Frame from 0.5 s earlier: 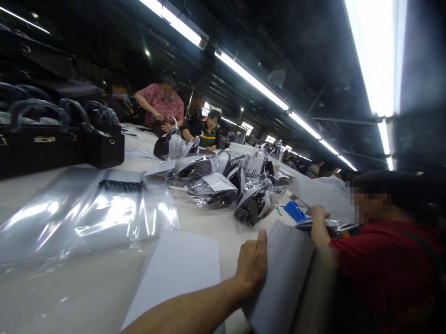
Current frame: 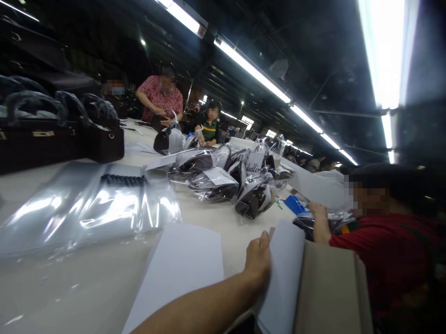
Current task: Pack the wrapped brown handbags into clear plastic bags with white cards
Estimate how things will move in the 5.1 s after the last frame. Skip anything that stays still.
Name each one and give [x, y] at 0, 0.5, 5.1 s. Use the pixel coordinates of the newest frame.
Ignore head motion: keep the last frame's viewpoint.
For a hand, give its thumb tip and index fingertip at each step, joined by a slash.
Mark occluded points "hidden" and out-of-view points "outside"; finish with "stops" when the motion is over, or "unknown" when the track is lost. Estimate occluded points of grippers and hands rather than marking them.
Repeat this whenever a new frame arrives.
stack of white cards: [254, 256] [228, 247] hidden

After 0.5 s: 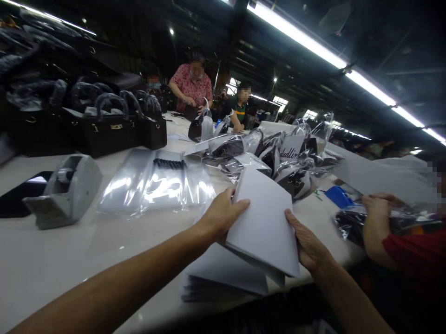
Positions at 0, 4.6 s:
right hand: [283, 213]/[273, 216] [202, 152]/[200, 146]

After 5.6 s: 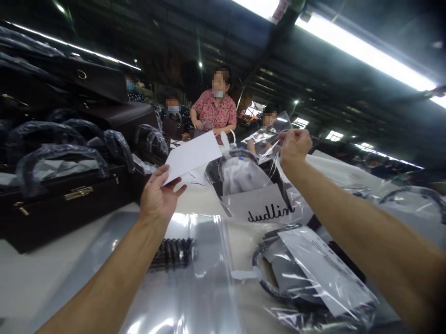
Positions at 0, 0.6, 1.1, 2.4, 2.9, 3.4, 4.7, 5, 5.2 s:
white card with brown back: [192, 156] [222, 115] hidden [227, 186] [227, 82] [224, 164] [231, 180] [242, 157] hidden
wrapped brown handbag in clear plastic bag: [251, 190] [234, 228] [234, 228] [230, 227] [232, 224] [232, 223] [236, 211] [236, 184] [266, 212]
left hand: [169, 175]/[166, 168] [179, 144]/[176, 133] [214, 176]/[200, 139] [195, 236]/[198, 244] [199, 229]/[201, 237] [199, 229]/[199, 238] [224, 190]/[222, 194] [297, 183]/[294, 193] [337, 215]/[339, 225]
right hand: [292, 131]/[286, 128] [295, 180]/[290, 183] unknown

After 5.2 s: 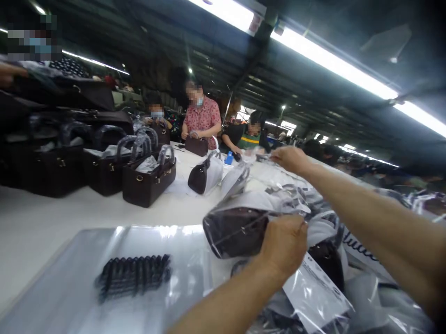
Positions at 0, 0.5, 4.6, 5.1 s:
wrapped brown handbag in clear plastic bag: [244, 223] [244, 230] [263, 236] [263, 236]
left hand: [302, 228]/[304, 238] [222, 239]/[207, 225] unknown
right hand: [268, 161]/[271, 164] [266, 176]/[264, 174] unknown

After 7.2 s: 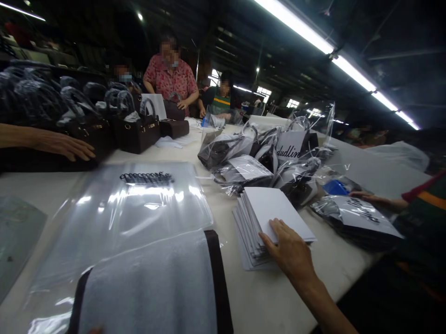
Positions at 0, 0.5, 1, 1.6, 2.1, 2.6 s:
white card: [275, 212] [271, 212] [243, 233] [168, 287] [152, 305] [136, 324]
white card: [275, 210] [271, 211] [242, 227] [171, 268] [301, 191] [274, 235]
right hand: [264, 235]/[271, 222] [278, 237]/[273, 233] unknown

